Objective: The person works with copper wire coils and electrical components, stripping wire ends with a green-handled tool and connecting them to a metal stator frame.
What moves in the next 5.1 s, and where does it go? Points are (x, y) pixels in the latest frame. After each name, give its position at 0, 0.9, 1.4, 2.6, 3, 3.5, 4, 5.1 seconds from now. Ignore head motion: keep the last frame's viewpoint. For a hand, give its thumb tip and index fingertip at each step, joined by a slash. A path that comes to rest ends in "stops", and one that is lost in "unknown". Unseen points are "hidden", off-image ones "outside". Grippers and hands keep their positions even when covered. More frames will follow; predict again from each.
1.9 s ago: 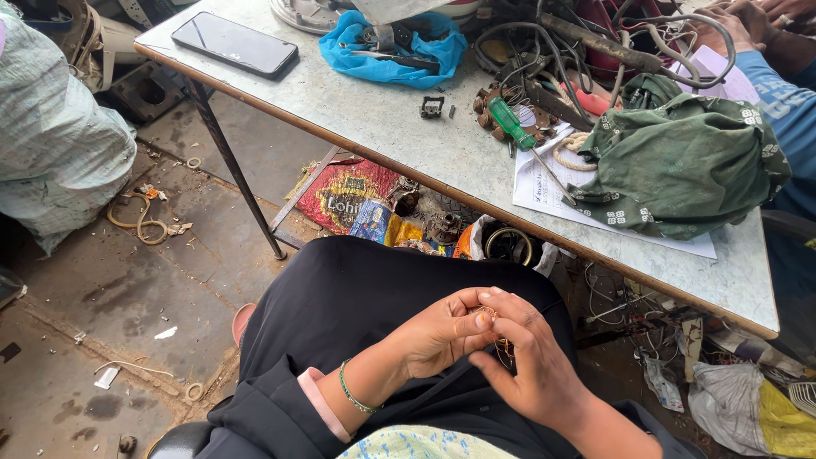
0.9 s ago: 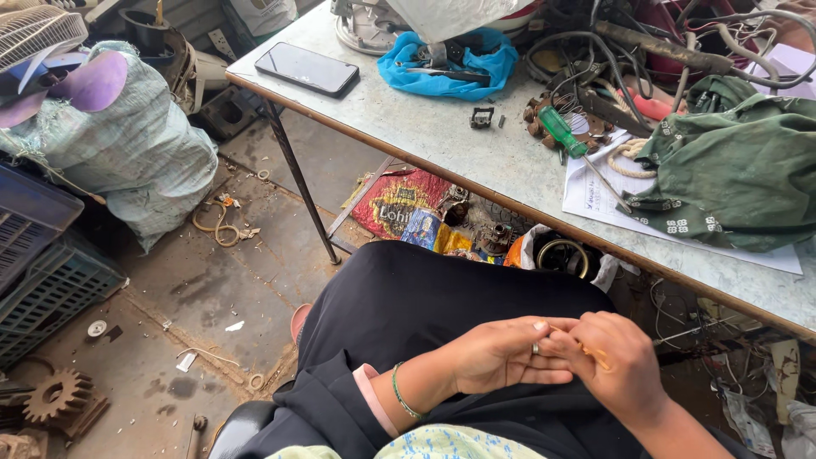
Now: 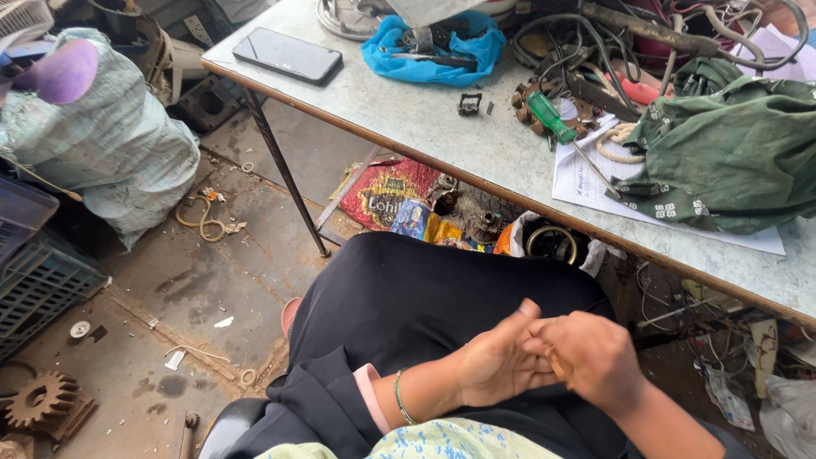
copper wire bundle: (557, 366) (593, 321) (576, 327) hidden hidden hidden hidden hidden
small silver metal piece: hidden (487, 343) (490, 280) hidden hidden hidden hidden hidden
toothed metal stator ring: (546, 110) (546, 110) (546, 110) (546, 110) (546, 110) (546, 110) (569, 63) (657, 3)
left hand: (524, 302)/(576, 330) (481, 356)/(489, 338) (494, 288)/(504, 282) (474, 250)/(472, 209) (465, 252)/(463, 221) (464, 254)/(455, 226) (461, 251)/(453, 224) (485, 259)/(511, 243)
right hand: (538, 342)/(543, 332) (559, 313)/(572, 315) (555, 329)/(567, 329) outside (527, 66)/(531, 48) (536, 139)/(565, 105) (573, 81)/(576, 82) (723, 11)/(689, 8)

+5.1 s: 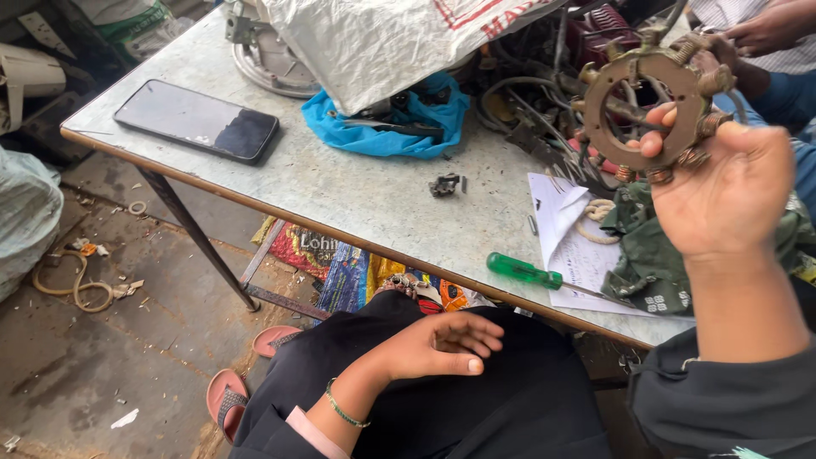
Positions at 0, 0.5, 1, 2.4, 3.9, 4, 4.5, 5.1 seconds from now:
toothed metal stator ring: (646, 108) (578, 111) (479, 328) (444, 389) outside outside (141, 437) (70, 371)
green-handled screwdriver: (548, 278) (548, 278) hidden outside (409, 279) (384, 277) (152, 351) (179, 376)
green patterned cloth: (650, 255) (650, 255) (650, 255) (792, 235) (187, 351) (203, 355) (190, 418) (68, 379)
left hand: (477, 366)/(497, 335) (415, 280)/(430, 269) (412, 319)/(461, 294) (409, 381)/(414, 279) outside (23, 404)/outside (142, 426)/(148, 376) (25, 371)/(21, 336)
right hand: (718, 133)/(680, 119) (664, 96)/(617, 108) (539, 258)/(492, 273) outside (386, 258)/(386, 236) (365, 260)/(367, 238) (158, 376)/(146, 358) (178, 398)/(182, 374)

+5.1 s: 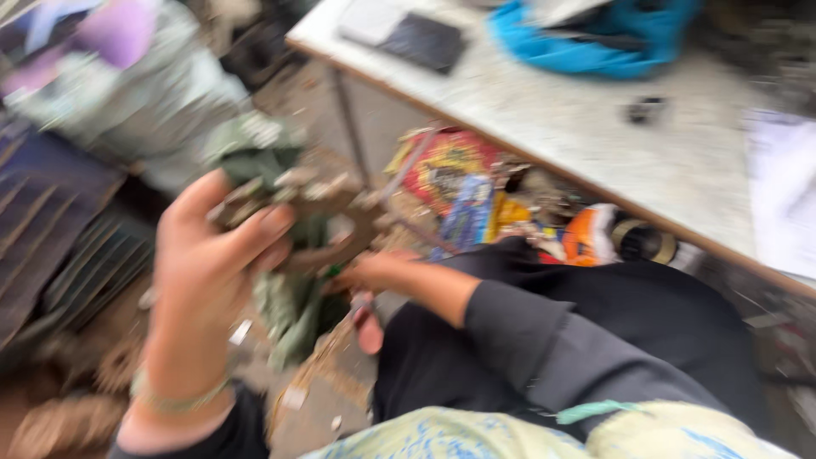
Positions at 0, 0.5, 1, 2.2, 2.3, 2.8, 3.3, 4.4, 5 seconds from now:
toothed metal stator ring: (306, 223) (217, 222) (360, 256) (506, 446) (542, 406) (614, 316) (635, 340) (647, 370) (716, 370)
green-handled screwdriver: (334, 270) hidden hidden outside (637, 446) (731, 373) (655, 422) (692, 376) (767, 388)
green patterned cloth: (281, 242) (333, 195) (417, 235) (717, 424) (717, 424) (717, 424) (717, 424) (717, 424) (530, 314)
left hand: (283, 212)/(276, 185) (208, 205)/(185, 217) (358, 245)/(347, 237) (493, 417)/(477, 322) (507, 364)/(497, 270) (551, 226)/(558, 197) (546, 251)/(570, 240) (598, 290)/(622, 295) (366, 243)/(349, 256)
right hand: (334, 287)/(333, 270) (478, 147)/(480, 139) (609, 210)/(607, 175) (805, 454)/(768, 399) outside/(620, 426) (684, 386)/(667, 359) (682, 419)/(677, 394) (661, 348)/(647, 347) (735, 349)/(719, 343)

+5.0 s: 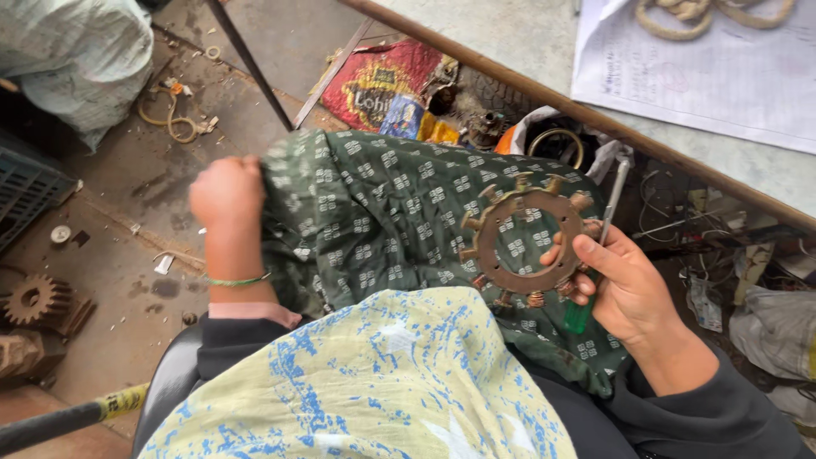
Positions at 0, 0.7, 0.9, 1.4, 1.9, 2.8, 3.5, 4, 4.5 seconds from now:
toothed metal stator ring: (529, 242) (507, 253) (501, 261) (502, 267) (507, 271) (514, 276) (501, 274) stops
green-handled screwdriver: (593, 265) (581, 275) (576, 272) (509, 222) (523, 232) (542, 246) (491, 308) (491, 308) hidden
green patterned cloth: (421, 229) (450, 229) (440, 224) (440, 226) (460, 226) (423, 225) stops
left hand: (255, 163)/(243, 179) (389, 229)/(404, 198) (449, 250)/(450, 189) (427, 247)/(442, 202) (467, 263)/(475, 230) (186, 120)/(124, 90) (438, 123)/(415, 51) (409, 141)/(406, 98) (420, 143)/(421, 112)
right hand: (584, 238)/(574, 236) (561, 246)/(549, 247) (551, 253)/(541, 247) (511, 266)/(516, 257) (492, 260)/(494, 245) (545, 266)/(546, 238) (573, 101)/(553, 75) outside outside

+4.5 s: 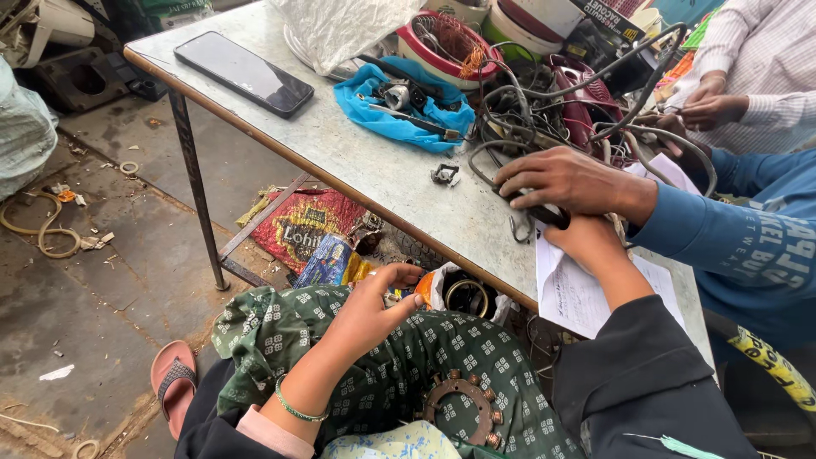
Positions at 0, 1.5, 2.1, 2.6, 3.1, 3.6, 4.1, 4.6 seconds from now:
black rod-shaped appliance with tangled cord: (548, 213) (670, 35) (686, 72) (657, 103) (630, 94) (610, 111) (546, 163) (581, 242)
left hand: (418, 300)/(416, 272) (398, 287)/(396, 268) (400, 292)/(397, 272) (402, 292)/(396, 272) (401, 292)/(396, 272) (402, 293)/(397, 272) (408, 294)/(408, 274) (515, 347)/(525, 324)
right hand: (526, 194)/(510, 196) (767, 48)/(780, 30) (662, 98)/(670, 75) (641, 124)/(649, 109) (601, 127)/(611, 102) (589, 130)/(598, 118) (548, 182)/(557, 153) (562, 264)/(591, 210)

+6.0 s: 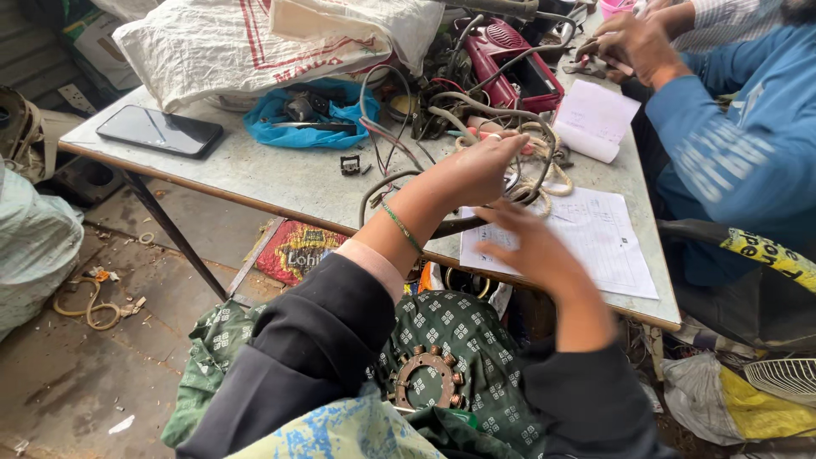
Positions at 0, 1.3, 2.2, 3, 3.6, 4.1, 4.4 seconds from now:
black rod-shaped appliance with tangled cord: (465, 224) (482, 227) (481, 232) (488, 225) (483, 232) (470, 232) (467, 232)
left hand: (494, 177)/(527, 132) (509, 191)/(521, 153) (499, 208)/(497, 169) (497, 211)/(509, 180) (475, 210)/(458, 174) (463, 228)/(468, 187) (453, 239)/(471, 181)
right hand: (483, 242)/(485, 208) (505, 205)/(518, 190) (515, 199)/(516, 180) (509, 215)/(526, 191) (545, 229)/(545, 213) (498, 231)/(500, 198) (494, 224)/(504, 187)

